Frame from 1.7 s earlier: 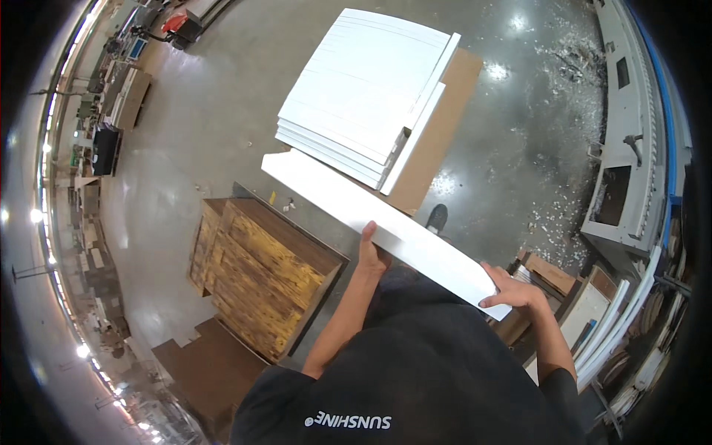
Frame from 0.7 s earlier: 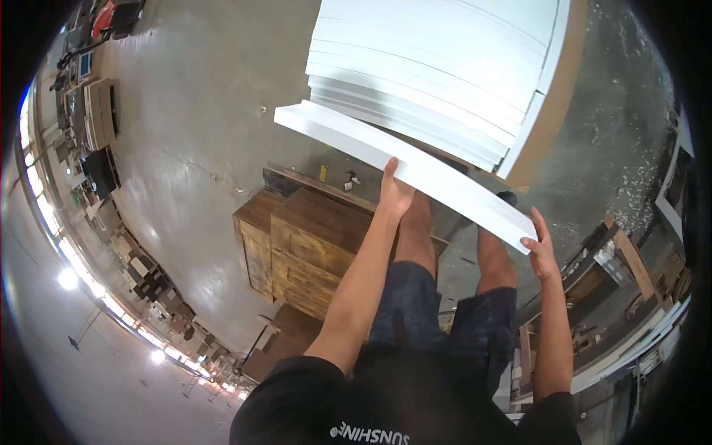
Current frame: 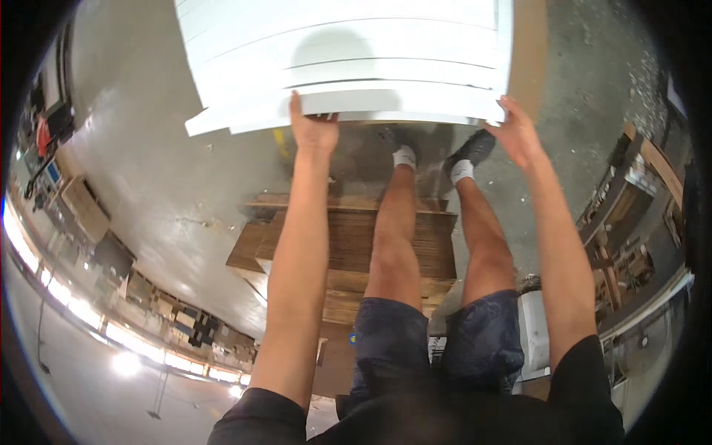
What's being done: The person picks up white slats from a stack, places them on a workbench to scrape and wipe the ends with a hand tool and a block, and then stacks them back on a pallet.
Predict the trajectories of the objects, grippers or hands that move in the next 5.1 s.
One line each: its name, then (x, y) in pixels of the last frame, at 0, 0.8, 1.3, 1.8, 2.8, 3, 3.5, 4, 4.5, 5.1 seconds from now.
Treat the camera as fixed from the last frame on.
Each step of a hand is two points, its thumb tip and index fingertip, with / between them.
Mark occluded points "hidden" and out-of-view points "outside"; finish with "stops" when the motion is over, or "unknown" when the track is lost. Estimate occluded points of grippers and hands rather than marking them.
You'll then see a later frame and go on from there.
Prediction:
bundle of white slats: (350, 102) (348, 94) (342, 88) (357, 121) (353, 109) (350, 107) (358, 101) stops
single white slat: hidden hidden hidden hidden hidden hidden (348, 100) (352, 138) (355, 118) (362, 111)
left hand: (290, 93)/(307, 86) (188, 121)/(191, 118) (197, 101)/(196, 103) (213, 138)/(212, 135) (209, 125)/(220, 117) (204, 123)/(215, 115) (255, 109)/(251, 87) (276, 148)/(274, 131) (271, 123)/(281, 129) (255, 117)/(284, 121)
right hand: (501, 97)/(495, 91) (502, 95)/(501, 94) (492, 93)/(496, 90) (491, 134)/(499, 121) (479, 107)/(491, 104) (477, 104)/(490, 100) (474, 106)/(474, 76) (468, 159)/(465, 138) (463, 124)/(469, 125) (495, 109)/(485, 117)

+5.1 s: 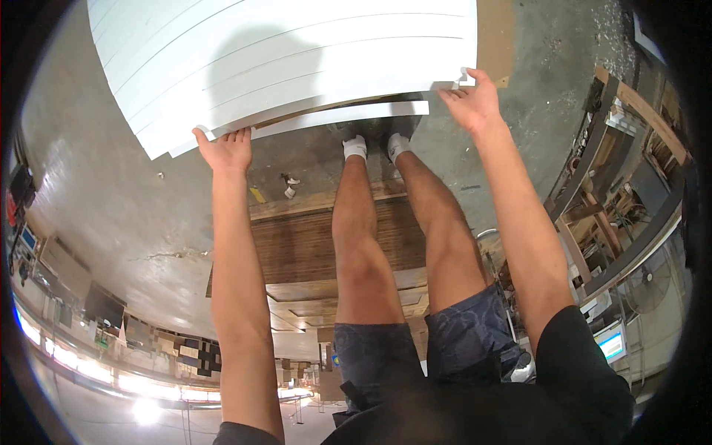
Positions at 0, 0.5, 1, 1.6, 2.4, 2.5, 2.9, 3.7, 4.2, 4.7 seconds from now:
single white slat: (328, 116) (328, 116) (328, 116) (328, 116) (325, 143) (310, 138) (313, 106) (310, 105) (300, 107) (299, 106)
left hand: (193, 130)/(228, 127) (124, 140)/(130, 147) (137, 131)/(152, 127) (276, 161)/(286, 161) (273, 152)/(299, 140) (271, 145)/(289, 136) (277, 111)/(284, 115) (272, 109)/(280, 104) (280, 105)/(288, 105) (303, 140)/(298, 142)
right hand: (469, 66)/(457, 79) (452, 60)/(472, 66) (461, 59)/(480, 64) (437, 109)/(450, 109) (458, 144)/(454, 137) (456, 133)/(452, 127) (446, 96)/(445, 99) (434, 82)/(449, 73) (437, 85)/(443, 80) (441, 118)/(457, 107)

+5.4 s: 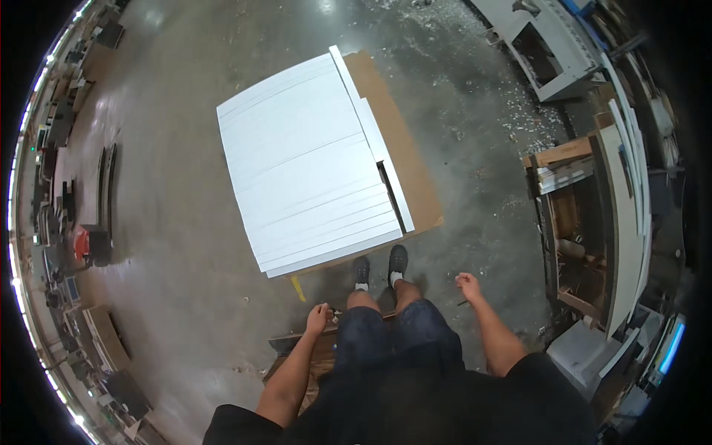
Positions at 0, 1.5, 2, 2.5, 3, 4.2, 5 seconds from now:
bundle of narrow white slats: hidden (648, 271) (648, 271) (648, 271) (648, 271) (647, 175) (650, 184)
left hand: (326, 301)/(330, 306) (438, 227)/(432, 223) (469, 209)/(462, 209) (610, 172)/(607, 170) (619, 215)/(615, 210) (619, 185)/(614, 180) (644, 210)/(648, 205)
right hand: (454, 277)/(457, 274) (496, 328)/(492, 326) (514, 311)/(511, 309) (585, 297)/(583, 297) (629, 273)/(636, 274) (636, 191)/(641, 185) (627, 221)/(631, 211)

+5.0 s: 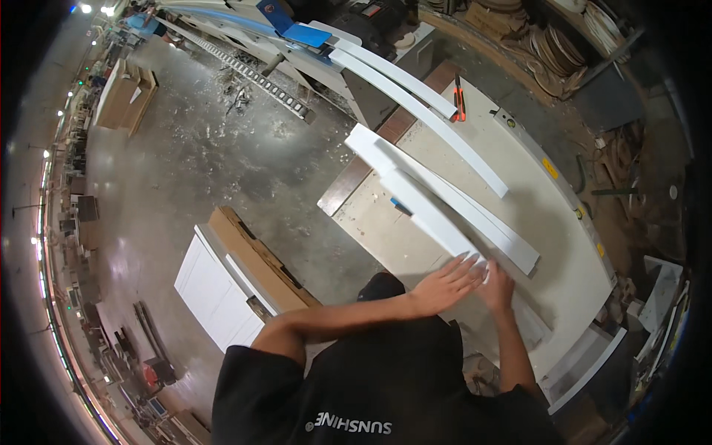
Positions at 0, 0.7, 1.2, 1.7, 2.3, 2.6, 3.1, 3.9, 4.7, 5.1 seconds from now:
bundle of narrow white slats: (462, 247) (435, 275) (431, 273) (421, 267) (443, 284) (434, 275) (423, 264) (419, 265) (447, 282) (441, 279)
left hand: (463, 290)/(478, 275) (418, 260)/(419, 255) (419, 262)/(426, 255) (400, 244)/(398, 213) (335, 177)/(322, 167) (340, 183)/(326, 173) (332, 188)/(321, 171) (365, 246)/(389, 221) (422, 230)/(430, 205) (442, 205)/(456, 185)
right hand: (478, 279)/(489, 257) (441, 284)/(445, 273) (480, 320)/(487, 305) (489, 326)/(517, 315) (506, 330)/(516, 334) (494, 317)/(506, 320) (477, 300)/(503, 291) (433, 280)/(437, 265) (447, 292)/(460, 278) (439, 292)/(458, 279)

